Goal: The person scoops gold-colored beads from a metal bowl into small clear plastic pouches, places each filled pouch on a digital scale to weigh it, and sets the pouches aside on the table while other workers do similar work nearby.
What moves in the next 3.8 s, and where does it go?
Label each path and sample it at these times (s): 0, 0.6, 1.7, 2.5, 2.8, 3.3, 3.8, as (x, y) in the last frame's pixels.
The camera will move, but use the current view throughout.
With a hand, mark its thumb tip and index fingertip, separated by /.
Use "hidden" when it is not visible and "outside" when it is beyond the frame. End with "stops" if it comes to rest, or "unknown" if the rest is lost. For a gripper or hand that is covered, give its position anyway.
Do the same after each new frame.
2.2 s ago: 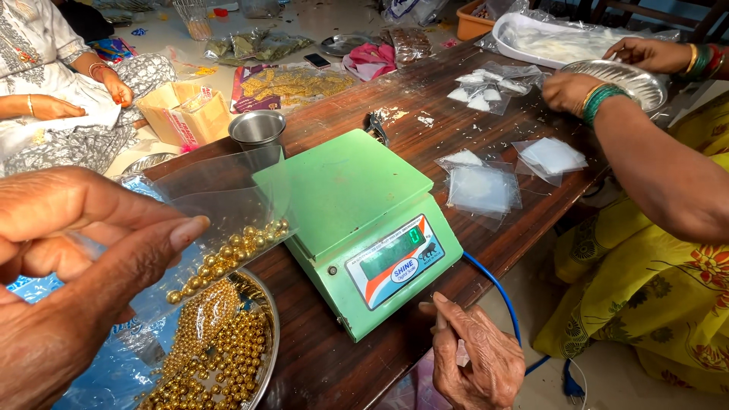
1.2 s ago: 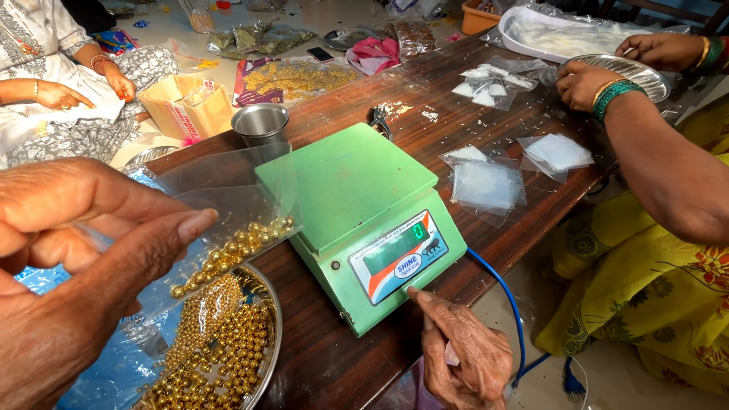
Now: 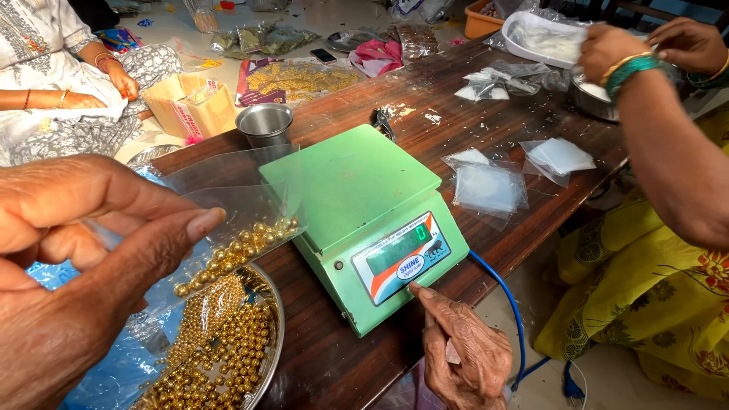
small clear plastic pouch of gold beads: (233, 230) (234, 231) (239, 236) (234, 233) (234, 234) (224, 234) (200, 228)
left hand: (198, 233)/(186, 218) (198, 232)/(191, 217) (219, 228)/(202, 219) (205, 228)/(193, 221) (209, 228)/(194, 222) (224, 213)/(198, 225) (173, 202)/(176, 196)
right hand: (435, 317)/(427, 289) (434, 315)/(426, 287) (433, 316)/(425, 290) (432, 317)/(421, 288) (432, 316)/(421, 287) (421, 312)/(412, 288) (287, 382)/(265, 363)

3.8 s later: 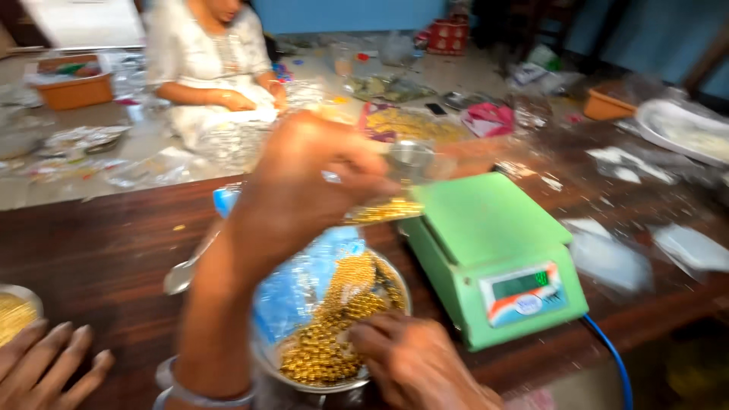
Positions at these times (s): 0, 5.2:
small clear plastic pouch of gold beads: (385, 198) (162, 88)
left hand: (375, 174)/(373, 171) (145, 71)/(142, 73)
right hand: (371, 355)/(358, 331) (386, 296)/(371, 293)

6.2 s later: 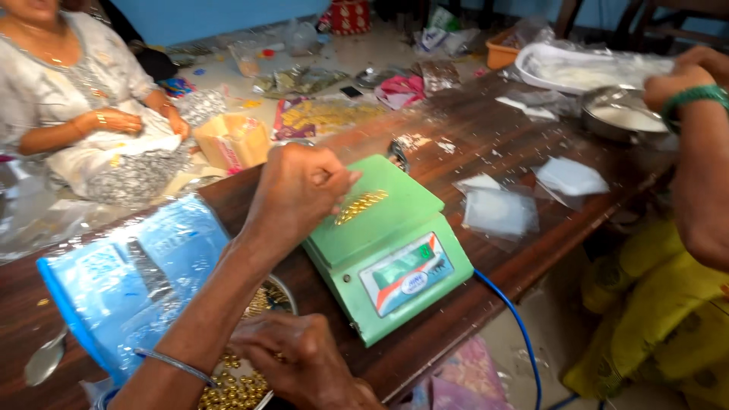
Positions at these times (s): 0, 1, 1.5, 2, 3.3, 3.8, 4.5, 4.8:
small clear plastic pouch of gold beads: (359, 198) (356, 222) (364, 219) (377, 201) (343, 210) stops
left hand: (355, 172)/(330, 190) (343, 231)/(328, 210) (353, 232)/(342, 209) (369, 194)/(358, 205) (282, 181)/(266, 232) (273, 179)/(259, 229) (281, 182)/(269, 227) (283, 184)/(271, 228)
right hand: (241, 349)/(234, 338) (347, 196)/(332, 186) (370, 184)/(356, 180) (526, 128)/(522, 119) (622, 95)/(623, 95) (656, 114)/(648, 83) (613, 115)/(608, 110) (531, 117)/(524, 114)

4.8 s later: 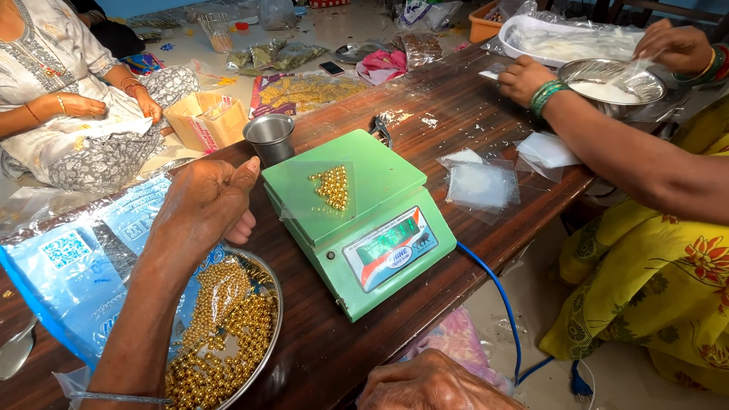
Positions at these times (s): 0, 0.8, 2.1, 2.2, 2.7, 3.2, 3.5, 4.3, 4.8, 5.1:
small clear plastic pouch of gold beads: (322, 188) (322, 188) (321, 177) (334, 184) (345, 217) (336, 217) (325, 225) (233, 313) (318, 386) (330, 397)
left hand: (255, 162)/(244, 209) (263, 161)/(252, 213) (303, 179)/(302, 147) (320, 186)/(314, 152) (324, 191)/(321, 187) (321, 184)/(324, 176) (310, 195)/(327, 185) (229, 340)/(270, 263) (297, 398)/(318, 352) outside/(318, 374)
right hand: (513, 91)/(506, 88) (506, 90)/(494, 87) (458, 204)/(446, 197) (417, 192)/(408, 190) (380, 219)/(365, 191) (374, 224)/(340, 188) (369, 220)/(371, 211) (258, 347)/(217, 308) (326, 390)/(311, 366) (327, 387)/(312, 390)

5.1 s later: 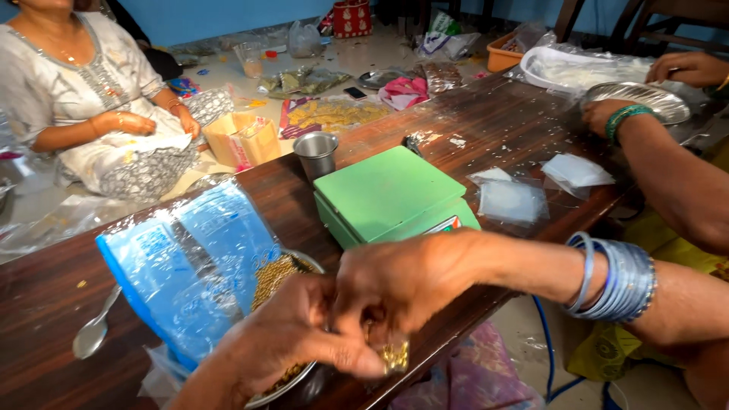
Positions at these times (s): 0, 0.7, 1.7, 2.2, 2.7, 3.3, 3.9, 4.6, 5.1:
small clear plastic pouch of gold beads: (387, 351) (373, 274) (370, 208) (365, 200) (365, 200) (365, 200) (365, 200) (365, 200) (357, 195)
left hand: (367, 363)/(372, 337) (356, 243)/(366, 244) (351, 191)/(344, 206) (352, 189)/(328, 220) (290, 173)/(285, 226) (200, 156)/(219, 205) (216, 159)/(230, 209) (294, 175)/(275, 220) (335, 200)/(305, 199)
right hand: (383, 345)/(370, 346) (379, 177)/(364, 167) (473, 382)/(458, 373) (450, 399)/(437, 391) (611, 127)/(596, 129) (590, 161)/(556, 154) (541, 190)/(528, 183) (559, 140)/(547, 133) (563, 123)/(555, 120)

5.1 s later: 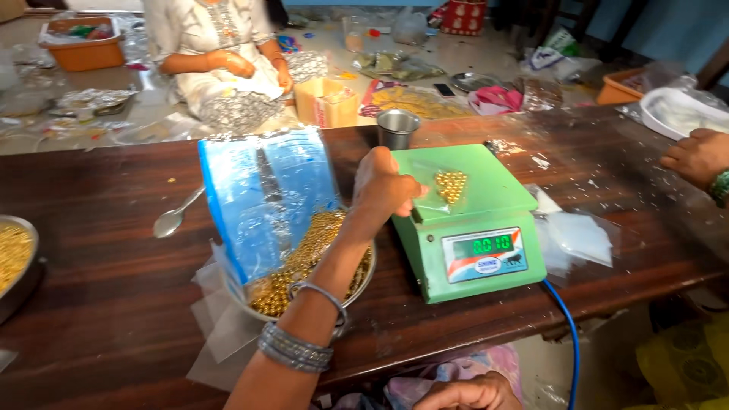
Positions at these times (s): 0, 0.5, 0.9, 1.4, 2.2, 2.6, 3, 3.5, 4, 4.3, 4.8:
small clear plastic pouch of gold beads: (442, 186) (331, 131) (223, 71) (214, 70) (201, 67) (155, 98) (179, 226) (213, 255) (188, 274) (207, 289) (208, 319)
left hand: (428, 183)/(399, 176) (331, 79)/(324, 84) (215, 50)/(217, 42) (165, 74)/(178, 58) (167, 88)/(179, 62) (103, 92)/(119, 53) (86, 234)/(98, 198) (137, 285)/(130, 220) (109, 310)/(120, 280) (126, 315)/(144, 291) (150, 340)/(150, 319)

